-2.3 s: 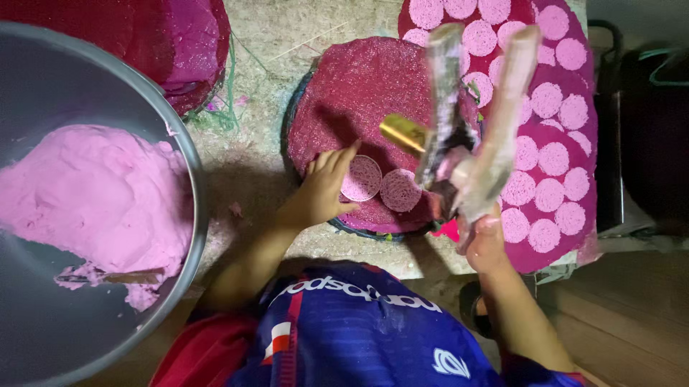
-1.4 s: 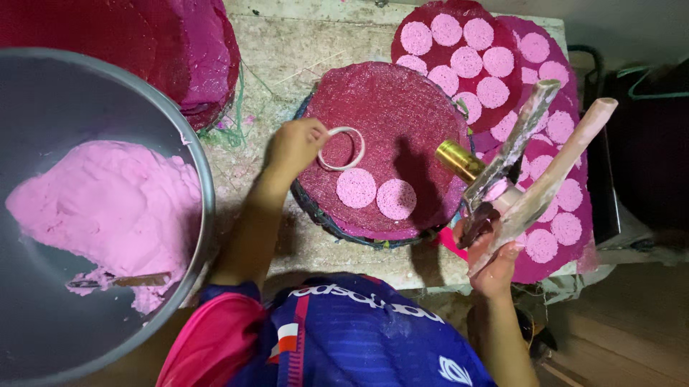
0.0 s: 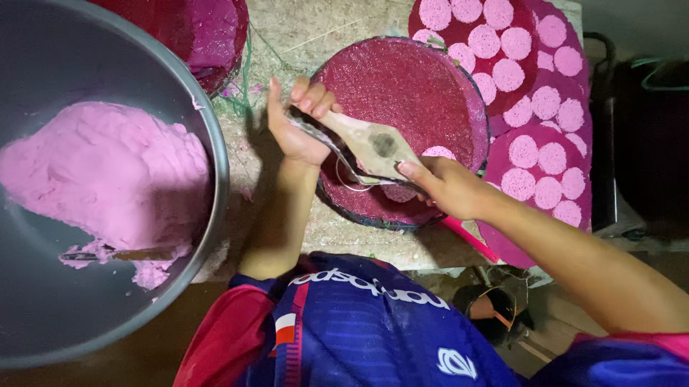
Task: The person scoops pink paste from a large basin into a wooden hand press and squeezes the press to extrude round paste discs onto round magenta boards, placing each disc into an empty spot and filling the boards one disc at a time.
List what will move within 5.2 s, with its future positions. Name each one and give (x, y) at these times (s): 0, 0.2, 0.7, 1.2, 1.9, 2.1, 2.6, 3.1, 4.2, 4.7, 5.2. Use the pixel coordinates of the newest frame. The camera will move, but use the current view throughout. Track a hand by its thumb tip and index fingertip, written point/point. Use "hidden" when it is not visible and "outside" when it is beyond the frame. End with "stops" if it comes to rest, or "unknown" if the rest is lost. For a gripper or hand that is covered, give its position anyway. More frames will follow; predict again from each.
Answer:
wooden hand press with brass nozzle: (368, 153) (364, 158) (366, 143) (374, 141) (423, 137) (480, 150) (395, 210) (337, 378) outside outside outside
white ring mold: (357, 170) (357, 170) (357, 170) (357, 170) (359, 168) (357, 169) (345, 118) stops
paste-smeared knife: (121, 256) (121, 256) (121, 256) (121, 256) (121, 256) (121, 256) (121, 256) (121, 256) (99, 242) (95, 226) (99, 314)
left hand: (270, 81)/(295, 103) (269, 90)/(292, 114) (281, 67)/(298, 91) (296, 76)/(308, 93) (357, 178)/(350, 120) (356, 197)/(353, 134) (396, 224)/(407, 187) (291, 384)/(310, 354) outside outside outside
right hand: (406, 166)/(411, 185) (396, 172)/(404, 192) (396, 163)/(401, 154) (406, 159)/(411, 153) (462, 180)/(433, 173) (501, 198)/(459, 186) (428, 264)/(438, 234) outside/(398, 347) (161, 239)/(148, 221) (152, 219)/(143, 213) (159, 297)/(148, 287)

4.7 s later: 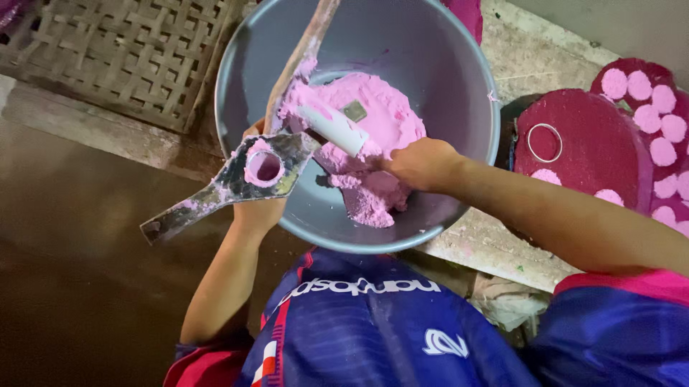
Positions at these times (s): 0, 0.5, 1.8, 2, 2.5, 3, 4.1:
wooden hand press with brass nozzle: (280, 145) (288, 135) (337, 156) (339, 152) (337, 149) (285, 97) (517, 206)
paste-smeared knife: (371, 163) (439, 220) (385, 176) (371, 177) (376, 174) (345, 163) hidden
left hand: (303, 156)/(277, 119) (307, 146)/(284, 115) (330, 171)/(332, 113) (335, 180)/(341, 123) (332, 174)/(339, 127) (303, 123)/(283, 91) (460, 238)/(475, 202)
right hand: (401, 173)/(383, 166) (462, 225)/(433, 217) (436, 211)/(424, 184) (399, 209)/(391, 188) (407, 201)/(392, 171) (371, 194)/(358, 161) (640, 195)/(565, 112)

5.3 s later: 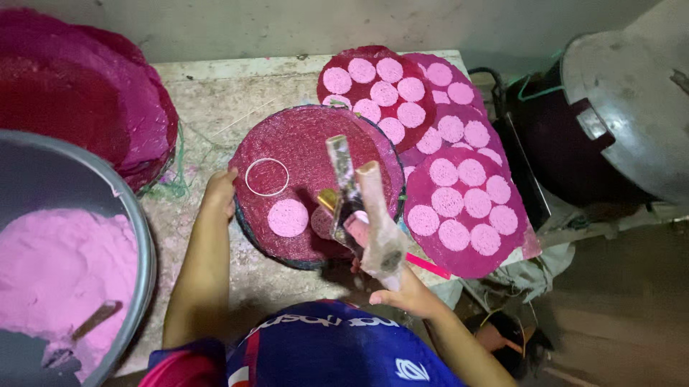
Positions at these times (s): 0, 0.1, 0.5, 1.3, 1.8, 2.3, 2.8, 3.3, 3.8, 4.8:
wooden hand press with brass nozzle: (364, 226) (371, 225) (386, 214) (303, 241) (300, 202) (289, 206) (273, 196) (280, 194) (291, 184) (377, 179)
left hand: (239, 152)/(250, 151) (241, 160)/(251, 157) (269, 231)/(247, 195) (198, 184)/(252, 155) (218, 168)/(221, 155) (202, 163)/(214, 163) (187, 144)/(200, 151) (203, 144)/(213, 148) (252, 175)/(258, 169) (234, 195)/(220, 171)
right hand: (373, 301)/(364, 254) (374, 299)/(374, 247) (381, 281)/(375, 238) (368, 248)/(336, 276) (342, 201)/(347, 238) (318, 210)/(340, 246) (305, 209)/(322, 232) (315, 200)/(332, 227) (333, 202)/(323, 205) (405, 214)/(373, 205)

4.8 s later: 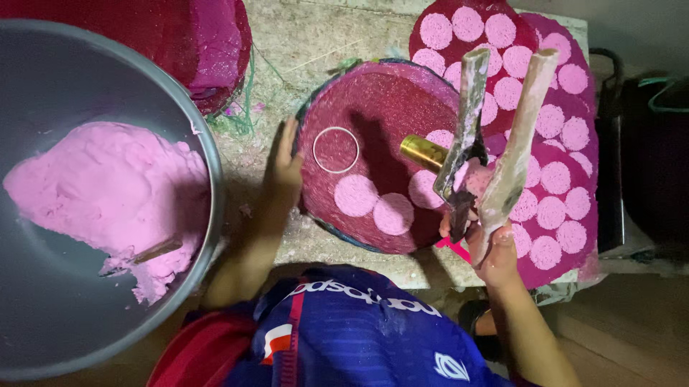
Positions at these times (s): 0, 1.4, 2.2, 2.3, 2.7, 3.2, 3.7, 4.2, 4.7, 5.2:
wooden hand press with brass nozzle: (479, 177) (348, 170) (351, 168) (361, 163) (360, 153) (401, 142) (485, 176) (355, 340) outside outside
white ring mold: (336, 149) (336, 149) (336, 149) (336, 149) (336, 149) (345, 180) (353, 132) (343, 127) stops
left hand: (303, 149)/(292, 117) (247, 97)/(274, 117) (265, 97)/(286, 117) (279, 99)/(296, 116) (269, 84)/(289, 106) (345, 199)/(337, 141) (366, 167)/(344, 85) outside/(416, 309) outside (7, 298)/(24, 276)
right hand: (509, 231)/(460, 201) (380, 184)/(389, 207) (383, 180)/(394, 195) (392, 176)/(411, 192) (387, 170)/(397, 176) (437, 191)/(413, 176) (482, 229)/(451, 221) (428, 363)/(429, 302) outside (87, 247)/(16, 213)

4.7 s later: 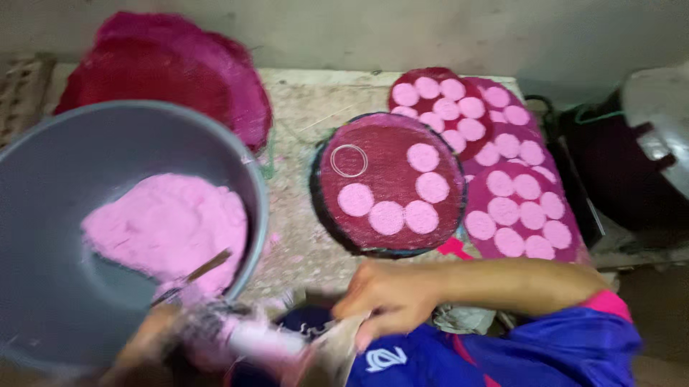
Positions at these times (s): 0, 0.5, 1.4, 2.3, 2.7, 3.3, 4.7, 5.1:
wooden hand press with brass nozzle: (274, 339) (80, 250) outside (79, 252) outside (15, 230) (72, 240) outside
paste-smeared knife: (196, 274) (196, 274) (199, 283) (112, 242) (49, 244) (96, 253) (92, 252) (68, 216)
left hand: outside/(241, 334) (102, 296)/(110, 283) (29, 289)/outside (103, 270)/(74, 231) (33, 267)/(7, 241) (55, 239)/(5, 209) (79, 266)/(47, 212) (27, 237)/outside
right hand: (360, 356)/(366, 325) (178, 235)/(140, 205) (219, 284)/(226, 284) (139, 243)/(123, 235) (120, 259)/(73, 233) (116, 267)/(90, 243) (115, 286)/(106, 260) (107, 247)/(64, 208)

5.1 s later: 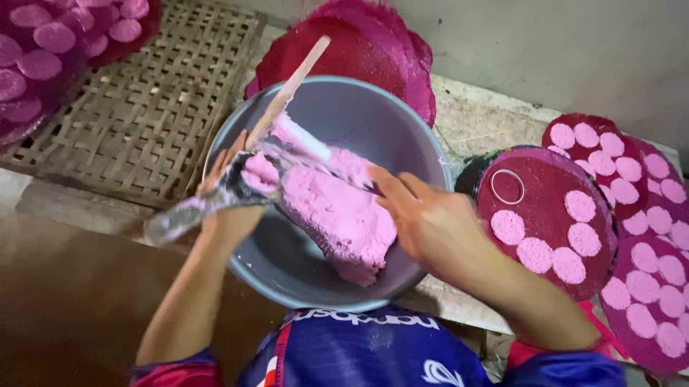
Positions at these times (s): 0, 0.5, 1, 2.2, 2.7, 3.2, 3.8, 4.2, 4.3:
wooden hand press with brass nozzle: (261, 161) (276, 154) (271, 146) (590, 279) (626, 274) (645, 263) (568, 259) (583, 229) (570, 219)
white ring mold: (507, 187) (507, 187) (507, 187) (507, 187) (507, 187) (507, 222) (523, 222) (534, 222) (534, 222)
round magenta mesh board with dark rim: (544, 221) (544, 221) (544, 221) (544, 221) (519, 218) (541, 207) stops
paste-smeared knife: (336, 173) (335, 181) (352, 243) (355, 258) stops
left hand: (279, 176)/(264, 140) (286, 174)/(270, 145) (282, 193)/(281, 180) (571, 291)/(565, 272) (489, 178)/(482, 172) (501, 243)/(506, 234) (517, 179)/(550, 177) (523, 173)/(534, 166) (508, 163)/(518, 160)
right hand: (383, 213)/(368, 171) (356, 207)/(344, 185) (364, 253)/(356, 218) (660, 343)/(576, 296) (639, 340)/(603, 285) (646, 319)/(601, 279) (616, 292)/(550, 300) (626, 250)/(587, 279) (615, 234)/(582, 265)

